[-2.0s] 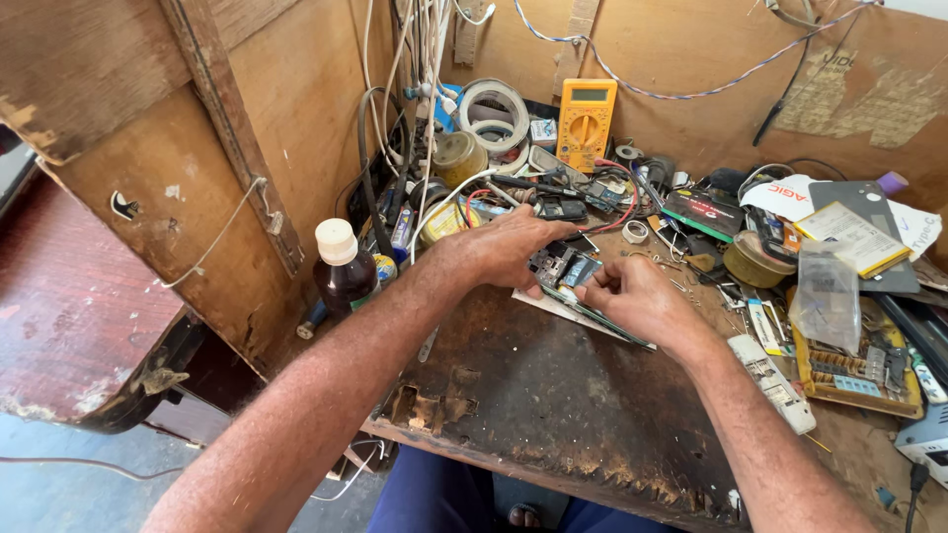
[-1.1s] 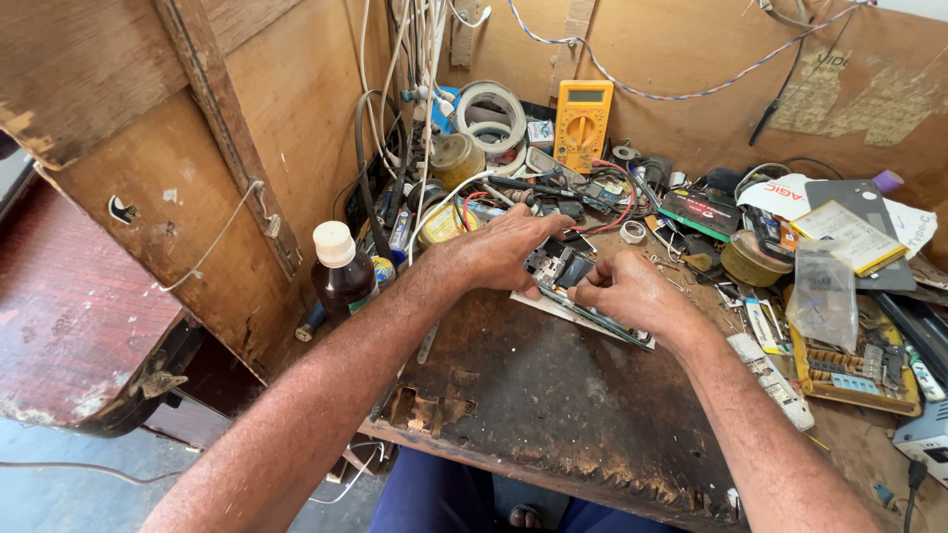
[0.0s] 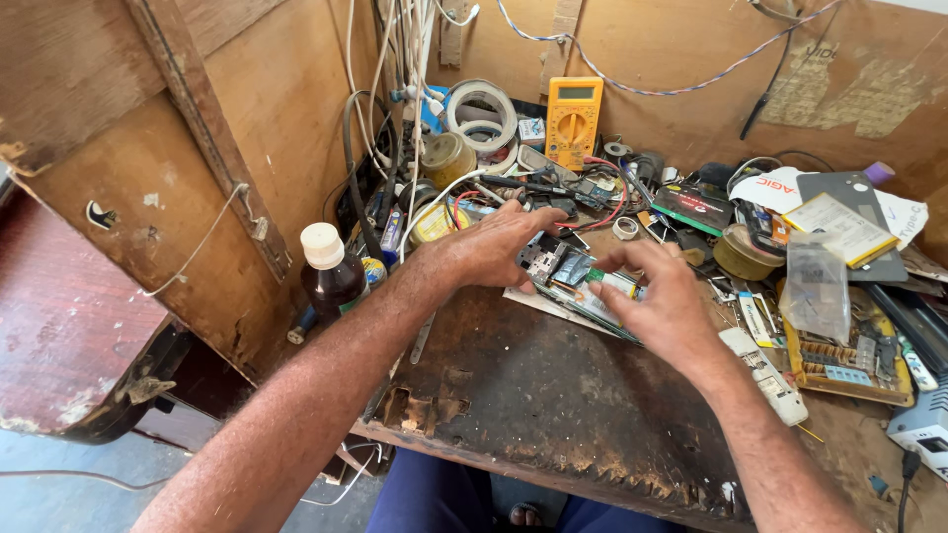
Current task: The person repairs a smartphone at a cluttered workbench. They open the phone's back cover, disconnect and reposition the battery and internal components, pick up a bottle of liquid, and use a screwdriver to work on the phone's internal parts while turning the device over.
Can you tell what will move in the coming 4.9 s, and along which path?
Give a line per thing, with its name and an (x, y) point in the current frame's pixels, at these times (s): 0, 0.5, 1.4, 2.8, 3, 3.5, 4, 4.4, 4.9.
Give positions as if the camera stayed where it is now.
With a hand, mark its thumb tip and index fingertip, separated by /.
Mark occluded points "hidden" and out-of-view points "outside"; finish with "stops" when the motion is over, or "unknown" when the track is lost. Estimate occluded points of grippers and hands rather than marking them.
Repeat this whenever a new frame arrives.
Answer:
left hand: (526, 293)/(563, 215) (525, 293)/(566, 216) (531, 297)/(565, 220) (550, 263)/(535, 261) (546, 262)/(532, 263) (542, 264)/(526, 264) (538, 265)/(526, 265) (536, 262)/(524, 261) (530, 261)/(519, 256)
right hand: (593, 294)/(602, 272) (582, 281)/(570, 272) (567, 262)/(556, 251) (588, 296)/(595, 267) (580, 325)/(597, 273) (584, 329)/(628, 257) stops

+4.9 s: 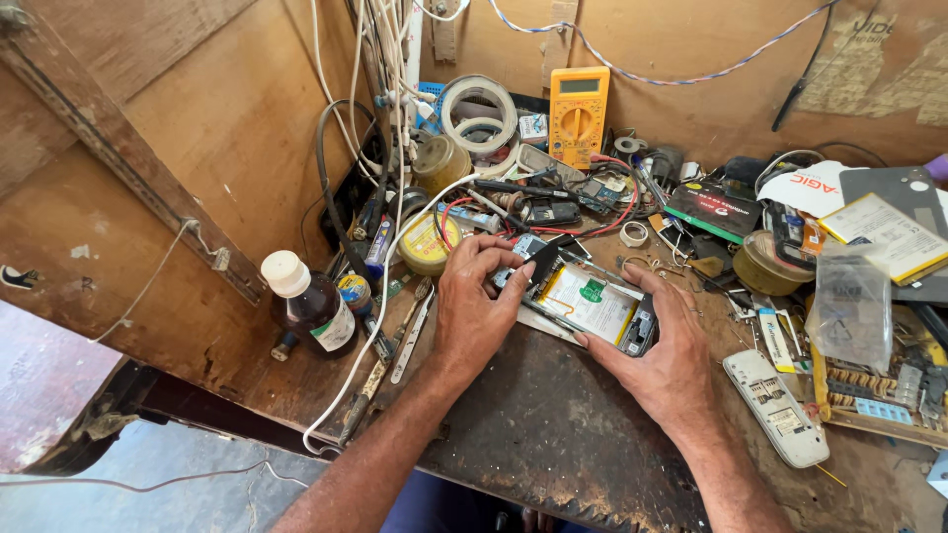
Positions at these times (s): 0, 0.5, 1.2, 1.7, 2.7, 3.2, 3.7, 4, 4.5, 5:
opened smartphone with exposed battery: (582, 298) (584, 298) (573, 297) (565, 290) (558, 287) stops
right hand: (583, 343)/(629, 269) (584, 344)/(632, 273) (566, 357)/(585, 289) (578, 292)/(590, 289) (565, 295)/(577, 297) (558, 296)/(580, 296) (561, 298)/(577, 301) stops

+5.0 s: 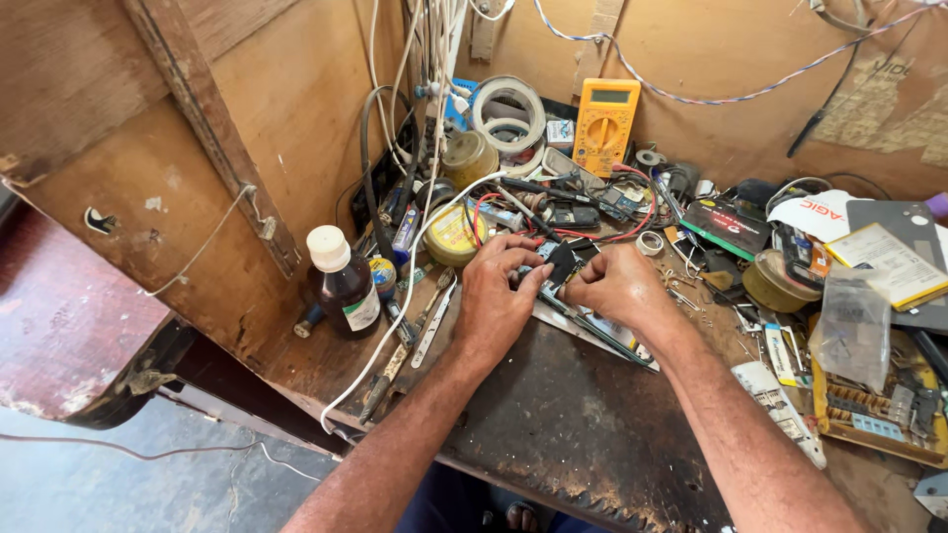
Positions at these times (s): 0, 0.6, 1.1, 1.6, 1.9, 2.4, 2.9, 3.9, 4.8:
opened smartphone with exposed battery: (569, 286) (591, 301) (598, 301) (599, 303) (598, 302) stops
left hand: (547, 268)/(542, 259) (547, 268)/(542, 261) (545, 270)/(540, 261) (550, 271)/(544, 264) (550, 277)/(545, 269) (529, 258)/(529, 250) (517, 281)/(512, 264) (543, 281)/(550, 280) (564, 246)/(573, 250)
right hand: (566, 297)/(581, 301) (589, 278)/(597, 280) (608, 365)/(648, 290) (615, 363)/(650, 289) (618, 367)/(652, 291) (623, 362)/(657, 292) (624, 361)/(655, 289) (623, 358)/(662, 287) (636, 323)/(680, 285)

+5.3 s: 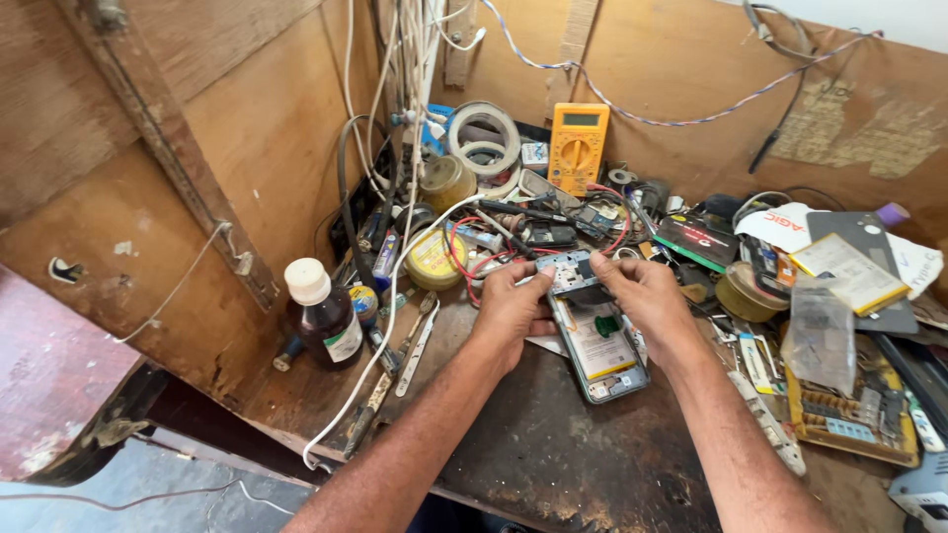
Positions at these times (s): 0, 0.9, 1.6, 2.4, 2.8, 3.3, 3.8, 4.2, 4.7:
opened smartphone with exposed battery: (592, 326) (597, 334) (602, 341) (598, 337) (596, 332) (592, 323) (586, 314) (593, 291) (577, 273)
left hand: (553, 268)/(560, 273) (555, 275)/(568, 277) (553, 266)/(568, 281) (547, 264)/(562, 279) (542, 256)/(554, 277) (533, 257)/(547, 263) (522, 256)/(538, 261) (569, 293)/(572, 267) (561, 283)/(564, 263)
right hand: (597, 259)/(588, 278) (600, 258)/(590, 270) (599, 255)/(590, 264) (612, 275)/(602, 280) (612, 283)/(602, 287) (617, 293)/(607, 296) (630, 318)/(620, 316) (641, 297)/(625, 294) (640, 311)/(626, 311)

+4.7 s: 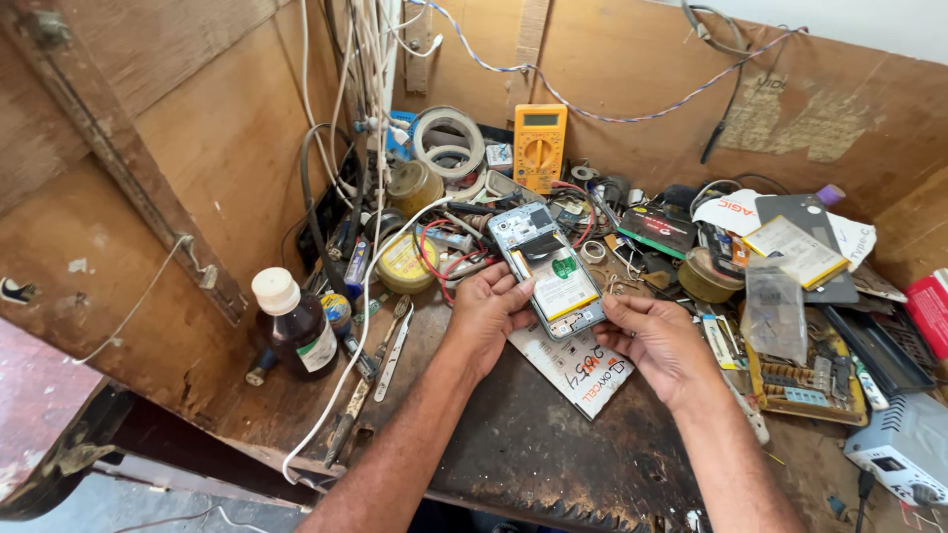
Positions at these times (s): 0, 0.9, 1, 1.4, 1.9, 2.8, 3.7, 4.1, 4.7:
left hand: (533, 280)/(535, 260) (554, 309)/(545, 261) (554, 309)/(547, 262) (557, 305)/(557, 269) (531, 263)/(544, 242) (538, 259)/(513, 228) (506, 239)/(495, 240) (517, 242)/(509, 228) (504, 240)/(513, 235)
right hand: (610, 302)/(598, 302) (608, 299)/(596, 301) (609, 299)/(597, 301) (615, 297)/(599, 297) (620, 310)/(603, 311) (596, 310)/(605, 303) (595, 313)/(604, 297) (568, 299)/(572, 281) (546, 284)/(550, 255)

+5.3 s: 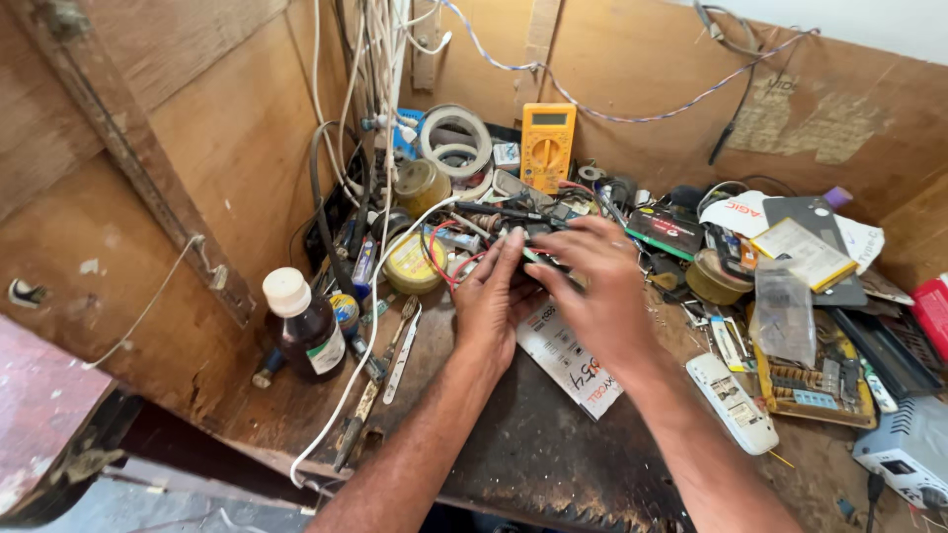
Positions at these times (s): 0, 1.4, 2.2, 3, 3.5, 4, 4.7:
opened smartphone with exposed battery: (542, 264) (560, 311) (575, 287) (561, 291) (561, 291) (533, 273) (567, 300)
left hand: (512, 241)/(521, 237) (493, 245)/(510, 241) (508, 222)/(528, 223) (512, 234)/(519, 235) (513, 232)/(523, 237) (511, 234)/(523, 240) (503, 232)/(512, 231)
right hand: (538, 273)/(542, 243) (643, 315)/(631, 316) (639, 322)/(639, 304) (606, 314)/(608, 306) (583, 296)/(585, 287) (545, 263)/(550, 261) (644, 353)/(646, 339)

